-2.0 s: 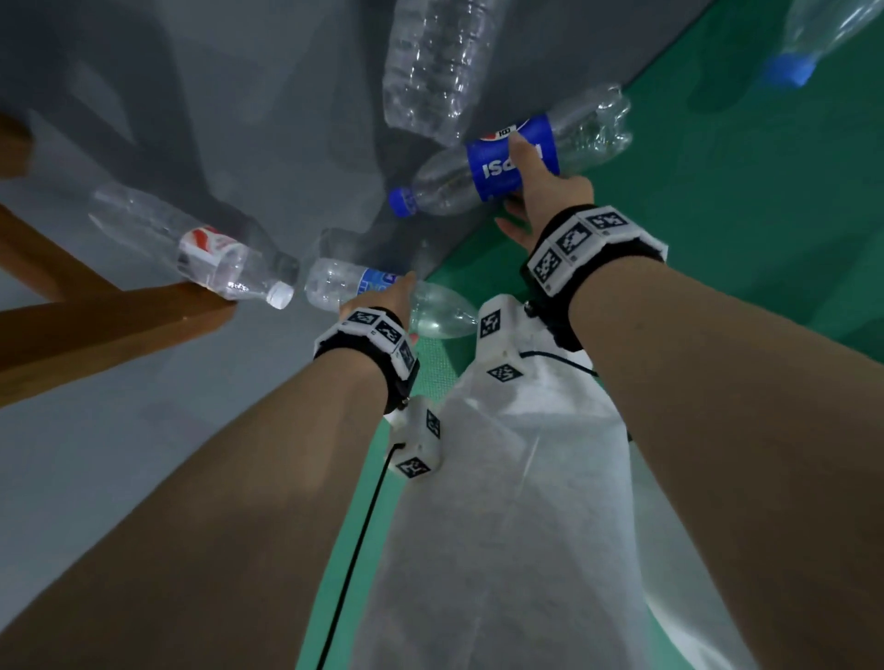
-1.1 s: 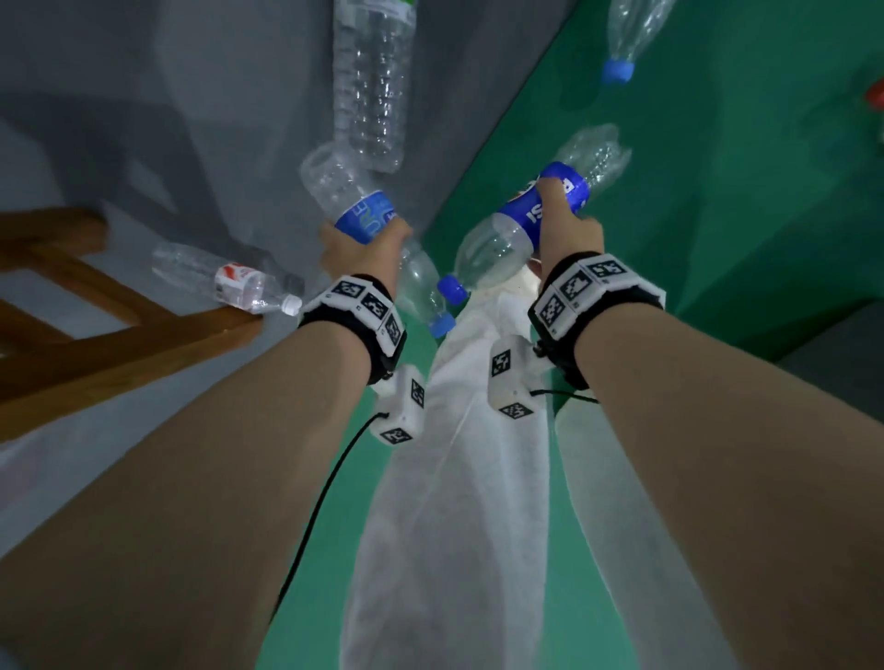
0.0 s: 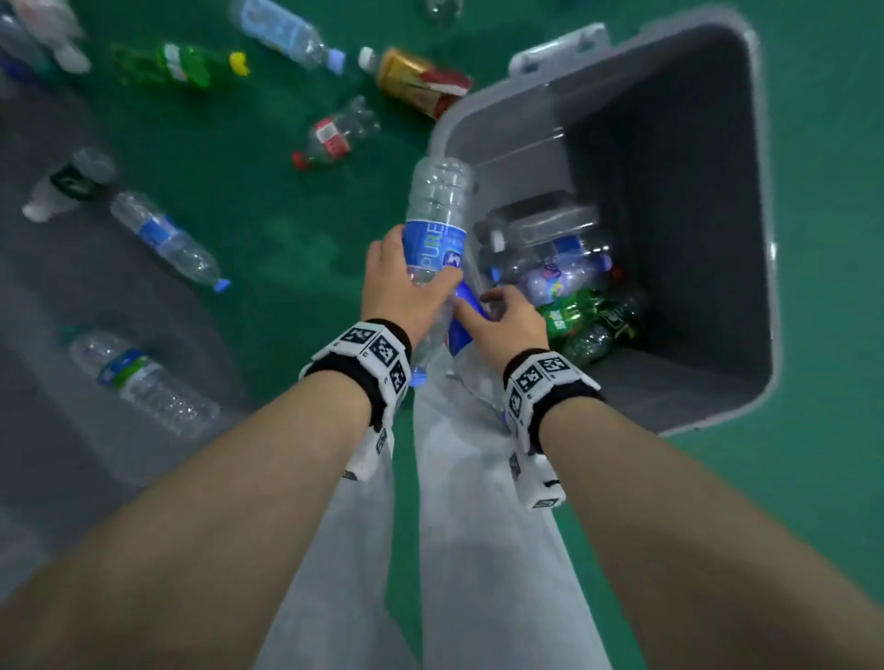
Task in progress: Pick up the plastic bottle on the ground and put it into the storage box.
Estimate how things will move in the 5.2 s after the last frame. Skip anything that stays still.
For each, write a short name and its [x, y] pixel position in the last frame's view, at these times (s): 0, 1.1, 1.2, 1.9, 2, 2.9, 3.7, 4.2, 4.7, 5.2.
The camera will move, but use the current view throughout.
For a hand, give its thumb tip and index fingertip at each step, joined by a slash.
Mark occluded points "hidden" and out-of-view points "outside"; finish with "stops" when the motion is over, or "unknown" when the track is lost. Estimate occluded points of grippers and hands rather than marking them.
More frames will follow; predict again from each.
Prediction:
Pepsi bottle with dark blue label: [467, 321] [617, 354] [614, 353] [624, 356] stops
clear bottle with blue PURE label: [435, 256] [598, 322] [598, 326] stops
clear bottle with red and white label: [229, 536] [229, 536] [229, 536] [229, 536] [229, 536] [229, 536] [229, 536] [229, 536] [184, 520] [190, 477]
left hand: [462, 271]/[423, 236] [618, 347]/[597, 318] [612, 347]/[593, 312] [586, 327]/[575, 326] [569, 323]/[564, 319] [284, 513]/[298, 512] [246, 545]/[259, 544] [252, 510]/[258, 502] [229, 517]/[237, 506] [239, 522]/[231, 529]
right hand: [458, 302]/[480, 304] [631, 343]/[639, 358] [624, 345]/[634, 360] [611, 337]/[615, 341] [591, 336]/[601, 336] [314, 478]/[327, 457] [292, 489]/[293, 483] [304, 466]/[302, 464] [276, 468]/[275, 467] [192, 509]/[224, 470]

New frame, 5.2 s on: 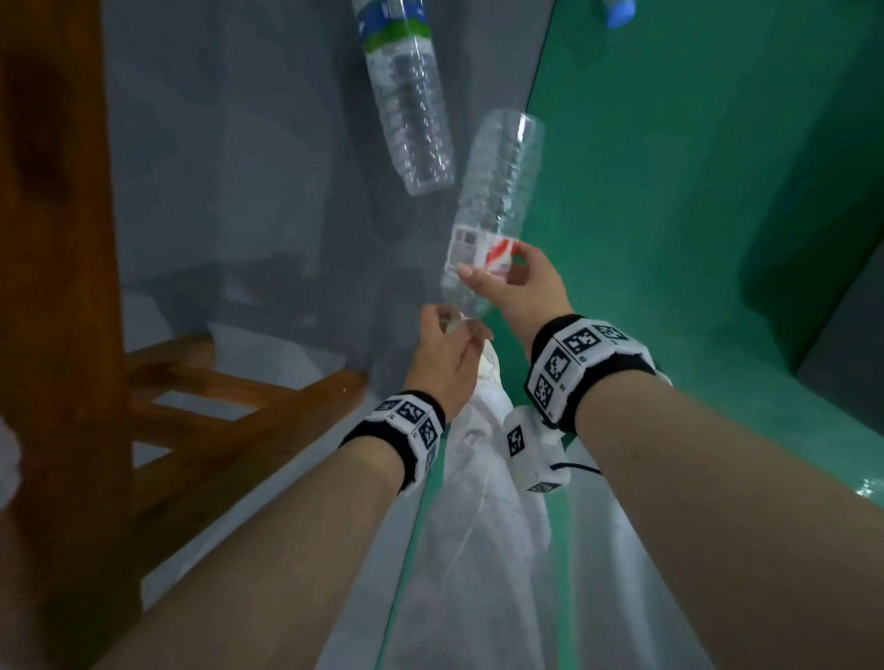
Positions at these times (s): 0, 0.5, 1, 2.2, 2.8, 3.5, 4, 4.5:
clear bottle with red and white label: [490, 218] [586, 169] [577, 99] outside outside outside outside outside
large clear bottle with blue-green label: [402, 66] [402, 66] [377, 73] [830, 112] outside outside outside outside
left hand: [481, 330]/[485, 332] [440, 203]/[454, 204] [451, 118]/[371, 119] outside/[820, 156] outside outside outside outside
right hand: [461, 266]/[500, 248] [541, 186]/[592, 195] [546, 126]/[581, 133] outside outside outside outside outside

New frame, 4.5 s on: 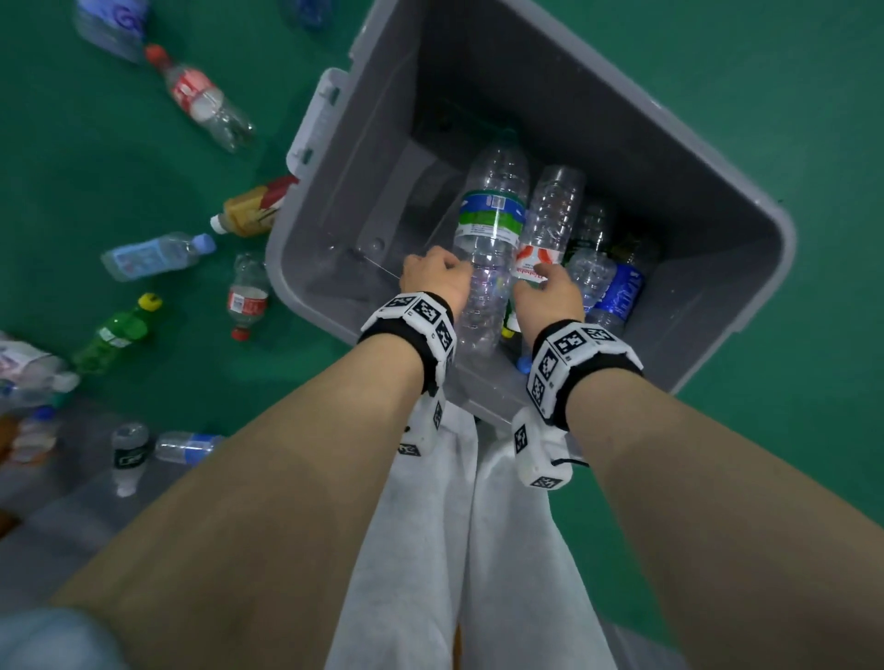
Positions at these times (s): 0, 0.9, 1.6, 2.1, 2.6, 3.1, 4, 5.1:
clear bottle with blue label and cap: [192, 448] [192, 448] [192, 448] [193, 452] [179, 404] [180, 370] [166, 327] [401, 186]
small cola bottle with red label: [247, 297] [247, 297] [247, 297] [247, 297] [247, 297] [245, 305] [267, 319] [451, 210]
left hand: [459, 265]/[460, 267] [231, 449]/[250, 443] [193, 461]/[201, 475] [198, 437]/[202, 462] [192, 397]/[186, 409] [198, 371]/[183, 376] [200, 323]/[185, 325] [432, 181]/[392, 200]
right hand: [516, 278]/[533, 264] [303, 414]/[307, 400] [213, 426]/[216, 427] [235, 384]/[236, 387] [219, 341]/[222, 308] [221, 324]/[220, 324] [272, 342]/[312, 298] [440, 257]/[471, 236]

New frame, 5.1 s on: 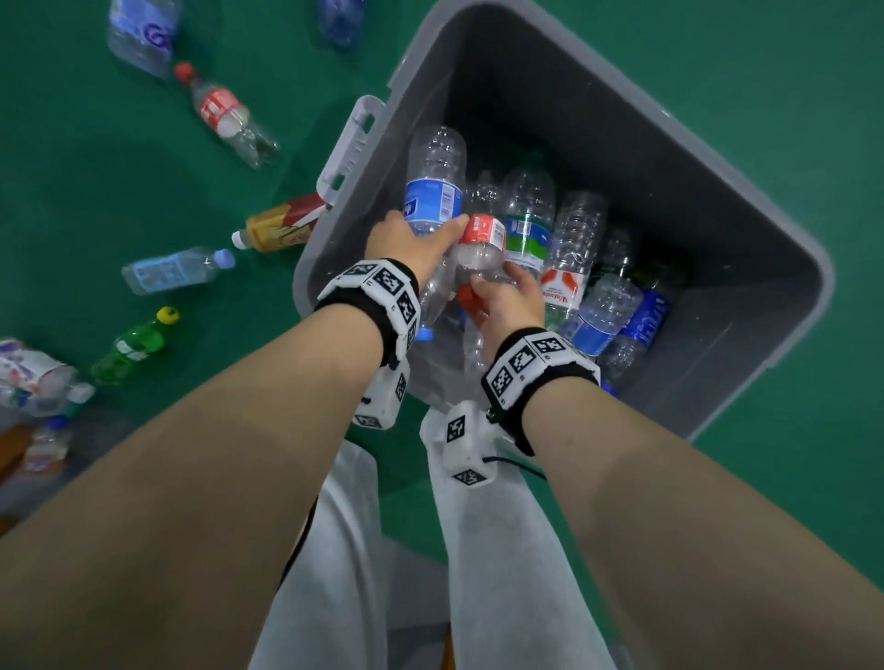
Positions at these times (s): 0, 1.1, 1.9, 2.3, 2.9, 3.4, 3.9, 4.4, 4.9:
small cola bottle with red label: [481, 238] [456, 228] [425, 248] [409, 258] [409, 258] [409, 258] [409, 258] [409, 258] hidden
square bottle with light blue label: [175, 269] [175, 269] [175, 269] [175, 269] [175, 269] [174, 266] [156, 281] [129, 263] [344, 240]
bottle with red and gold label: [283, 225] [283, 225] [283, 225] [283, 225] [283, 225] [297, 223] [273, 219] [232, 231] [442, 225]
left hand: [466, 211]/[422, 226] [434, 237]/[395, 202] [393, 263]/[404, 272] [188, 277]/[219, 293] [126, 267]/[154, 271] [160, 245]/[163, 249] [160, 263]/[159, 262] [147, 257]/[89, 200] [362, 269]/[345, 168]
right hand: [469, 286]/[500, 263] [433, 260]/[453, 242] [405, 305]/[393, 291] [246, 321]/[238, 305] [210, 251]/[223, 212] [246, 241]/[268, 202] [216, 232]/[229, 221] [177, 270]/[233, 187] [379, 260]/[461, 225]

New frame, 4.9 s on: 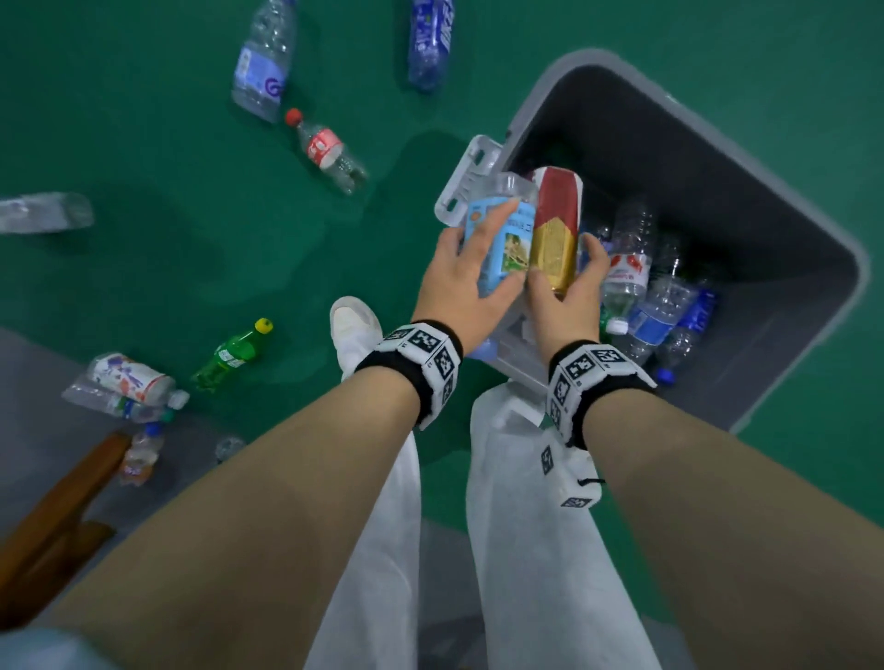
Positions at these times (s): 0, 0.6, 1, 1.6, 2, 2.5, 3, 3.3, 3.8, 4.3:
square bottle with light blue label: [497, 251] [507, 229] [502, 223] [516, 218] [508, 229] [507, 246] [500, 274] stops
bottle with red and gold label: [555, 238] [544, 257] [526, 258] [540, 245] [518, 270] [515, 293] stops
clear bottle with dark green label: [228, 449] [228, 449] [228, 449] [228, 449] [228, 449] [228, 449] [228, 449] [228, 449] [228, 449] [225, 470]
left hand: [521, 272]/[514, 197] [529, 246]/[529, 203] [527, 253]/[529, 209] [533, 256]/[554, 204] [523, 261]/[547, 210] [527, 280]/[530, 256] [418, 327]/[425, 322] [285, 384]/[298, 383] [188, 462]/[205, 460] [200, 479]/[203, 472]
right hand: [531, 266]/[581, 236] [517, 285]/[558, 263] [514, 275]/[565, 254] [551, 260]/[580, 225] [539, 258]/[539, 240] [552, 291]/[540, 281] [442, 327]/[432, 327] [314, 368]/[305, 373] [199, 411]/[202, 395] [219, 396]/[200, 355]

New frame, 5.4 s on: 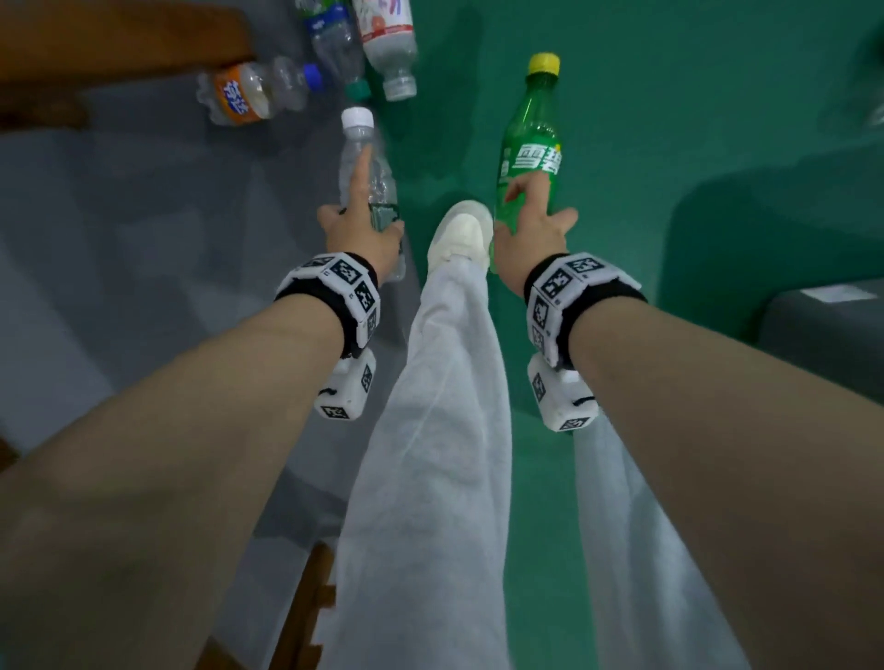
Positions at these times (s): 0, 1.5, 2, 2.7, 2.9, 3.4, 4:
green Sprite bottle with yellow cap: [529, 163] outside outside outside outside hidden hidden
clear bottle with dark green label: [369, 193] outside outside outside outside hidden hidden
left hand: [399, 221]/[365, 146] outside outside outside outside [766, 238]/[744, 246] [309, 131]/[312, 142]
right hand: [517, 228]/[518, 201] outside outside outside outside [852, 314]/[815, 288] [433, 105]/[426, 99]

